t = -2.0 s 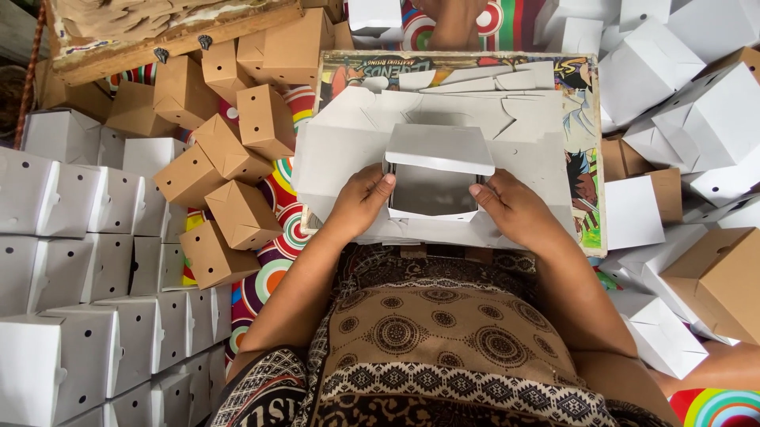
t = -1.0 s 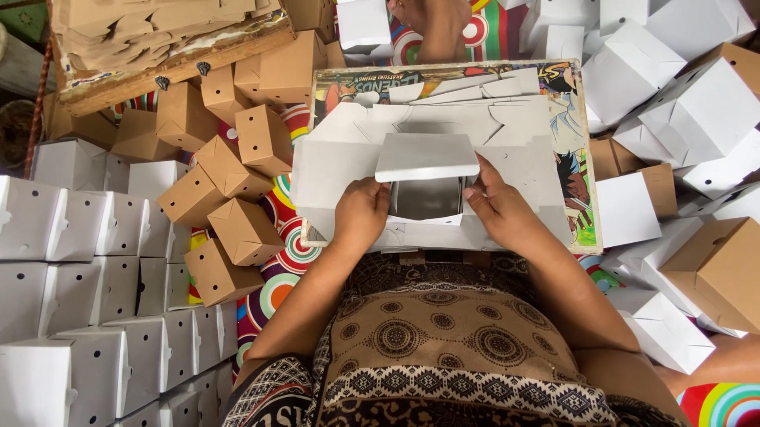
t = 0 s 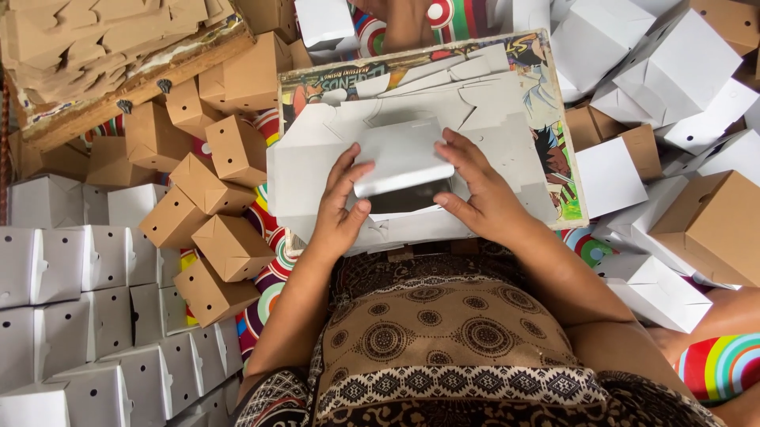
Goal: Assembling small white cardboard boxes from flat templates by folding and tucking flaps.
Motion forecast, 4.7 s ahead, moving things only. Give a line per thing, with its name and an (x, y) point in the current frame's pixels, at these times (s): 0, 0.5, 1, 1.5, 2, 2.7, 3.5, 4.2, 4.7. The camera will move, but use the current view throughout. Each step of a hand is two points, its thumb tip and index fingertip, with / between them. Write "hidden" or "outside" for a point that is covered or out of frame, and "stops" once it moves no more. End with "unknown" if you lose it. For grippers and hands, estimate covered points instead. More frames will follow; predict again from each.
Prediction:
white cardboard box template: (404, 163) (404, 163) (404, 163) (403, 159) (404, 159) (393, 162) (383, 154) (379, 137) (393, 148)
left hand: (369, 202)/(374, 161) (385, 209)/(384, 187) (412, 243)/(408, 205) (406, 223)/(403, 217) (402, 213)/(397, 212) (393, 180)/(389, 185) (425, 182)/(426, 183) (370, 153)/(363, 154) (401, 174)/(389, 160)
right hand: (434, 195)/(436, 140) (445, 167)/(450, 149) (717, 49)/(663, 9) (520, 222)/(512, 194) (517, 210)/(510, 193) (482, 170)/(484, 171) (458, 185)/(449, 181) (433, 185)/(425, 180) (437, 173)/(430, 172)

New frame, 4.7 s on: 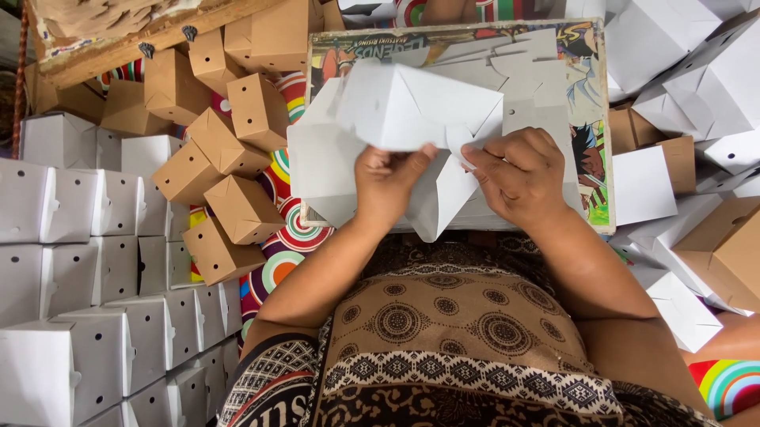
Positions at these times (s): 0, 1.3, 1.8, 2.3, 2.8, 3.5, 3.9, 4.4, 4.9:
white cardboard box template: (422, 125) (437, 135) (436, 128) (444, 118) (457, 113) (482, 110) (469, 126) (438, 130) (404, 113)
left hand: (431, 151)/(420, 135) (398, 184)/(405, 168) (419, 171)/(421, 178) (432, 158)/(449, 170) (434, 154)/(457, 168) (436, 138)/(445, 145) (469, 153)/(467, 155) (451, 155)/(443, 133) (404, 117)/(392, 122)
right hand: (471, 154)/(463, 152) (521, 86)/(518, 93) (480, 174)/(479, 170) (497, 157)/(494, 145) (501, 155)/(501, 142) (516, 135)/(524, 139) (492, 158)/(494, 168) (487, 145)/(483, 140) (471, 158)/(463, 148)

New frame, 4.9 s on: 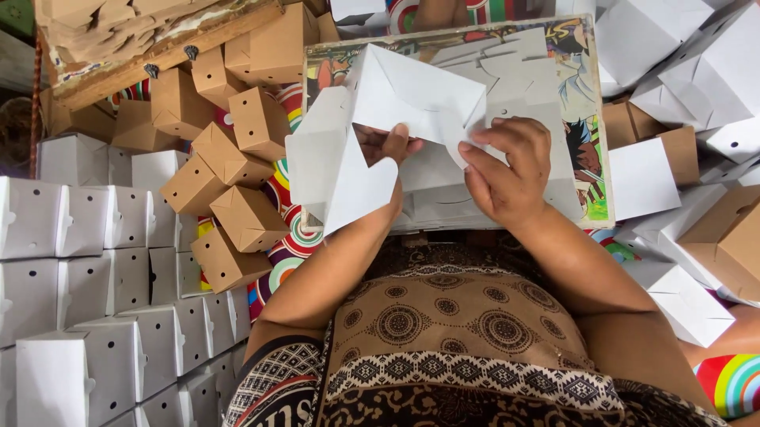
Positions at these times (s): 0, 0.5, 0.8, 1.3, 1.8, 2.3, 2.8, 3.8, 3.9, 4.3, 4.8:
white cardboard box template: (398, 119) (393, 134) (391, 141) (394, 155) (447, 154) (448, 150) (443, 157) (440, 147) (439, 148) (444, 153) hidden
left hand: (398, 122)/(387, 127) (419, 133)/(411, 134) (446, 167)/(436, 150) (452, 172)/(449, 160) (449, 238)/(423, 234) (397, 161)/(389, 133) (399, 156)/(397, 140) (406, 182)/(408, 149) (410, 190)/(410, 154) (405, 188)/(411, 167) (428, 196)/(425, 161)
right hand: (464, 159)/(456, 150) (478, 151)/(462, 143) (465, 147)/(453, 141) (464, 149)/(459, 129) (495, 157)/(511, 161) (502, 138)/(500, 127) (489, 145)/(486, 148) (479, 172)/(469, 142) (478, 176)/(469, 146) (473, 157)/(488, 123) outside

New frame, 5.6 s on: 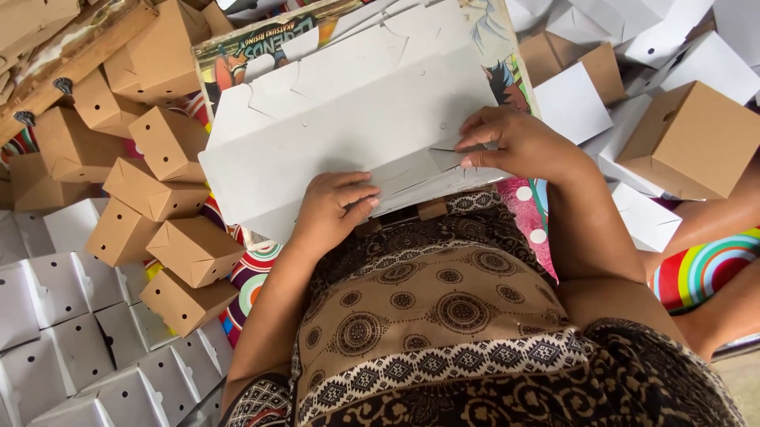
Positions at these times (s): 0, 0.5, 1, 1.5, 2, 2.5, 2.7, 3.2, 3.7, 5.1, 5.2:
white cardboard box template: (354, 125) (348, 129) (330, 137) (330, 126) (287, 118) (295, 135) (301, 141) (299, 137) (307, 142) (352, 129) (350, 130)
left hand: (374, 200)/(379, 189) (362, 181)/(369, 179) (322, 157)/(334, 157) (349, 163)/(360, 164) (288, 134)/(291, 127) (312, 148)/(304, 141) (308, 145)/(299, 140) (309, 146)/(304, 144) (365, 160)/(347, 140) (339, 176)/(341, 176) (339, 177)/(341, 179)
right hand: (460, 163)/(455, 151) (461, 149)/(460, 134) (457, 164)/(448, 131) (402, 142)/(402, 153) (376, 158)/(372, 134) (357, 176)/(352, 151) (382, 158)/(365, 160) (375, 164)/(362, 178) (380, 142)/(359, 146) (390, 189)/(380, 184) (382, 183)/(378, 182)

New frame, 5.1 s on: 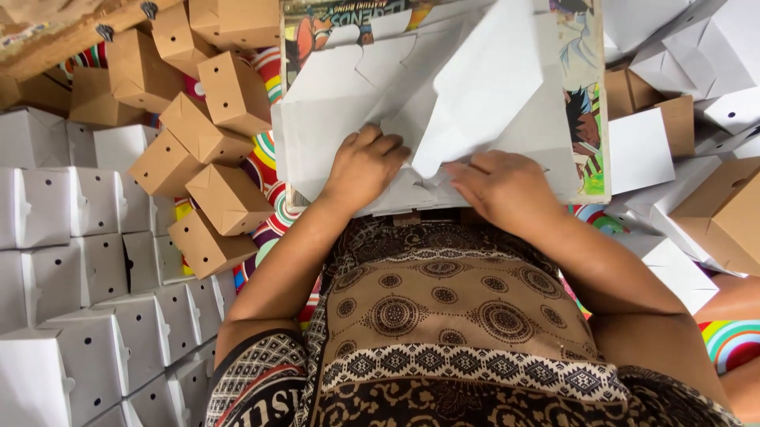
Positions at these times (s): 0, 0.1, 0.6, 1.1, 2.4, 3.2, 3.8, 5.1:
white cardboard box template: (433, 107) (433, 107) (434, 95) (457, 127) (449, 135) (395, 95) (403, 104) (448, 126)
left hand: (404, 152)/(406, 152) (405, 152)/(405, 155) (380, 149)/(374, 156) (427, 201)/(422, 206) (444, 167)/(442, 176) (401, 102)/(383, 94) (426, 125)/(414, 101) (393, 131)/(393, 117)
right hand: (457, 175)/(448, 168) (452, 168)/(447, 166) (514, 109)/(522, 115) (511, 139)/(515, 130) (469, 152)/(465, 163) (454, 143)/(448, 144) (438, 130)/(443, 106) (502, 113)/(493, 102)

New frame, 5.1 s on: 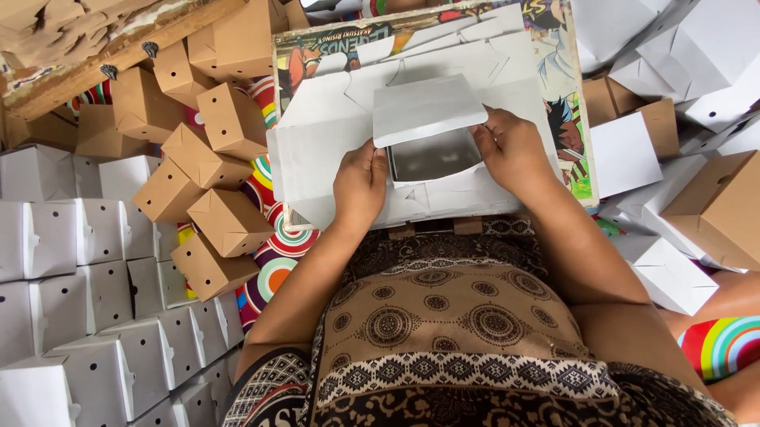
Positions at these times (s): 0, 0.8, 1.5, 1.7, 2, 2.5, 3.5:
white cardboard box template: (432, 142) (430, 140) (425, 133) (422, 123) (431, 134) hidden hidden
left hand: (379, 150)/(379, 136) (380, 152)/(385, 143) (396, 165)/(391, 126) (399, 175)/(397, 141) (396, 178)/(399, 156) (410, 187)/(404, 152) (400, 147)/(405, 147)
right hand: (482, 127)/(473, 118) (464, 116)/(462, 107) (460, 151)/(459, 98) (460, 157)/(454, 110) (466, 134)/(470, 103) (672, 6)/outside (556, 178)/(544, 118)

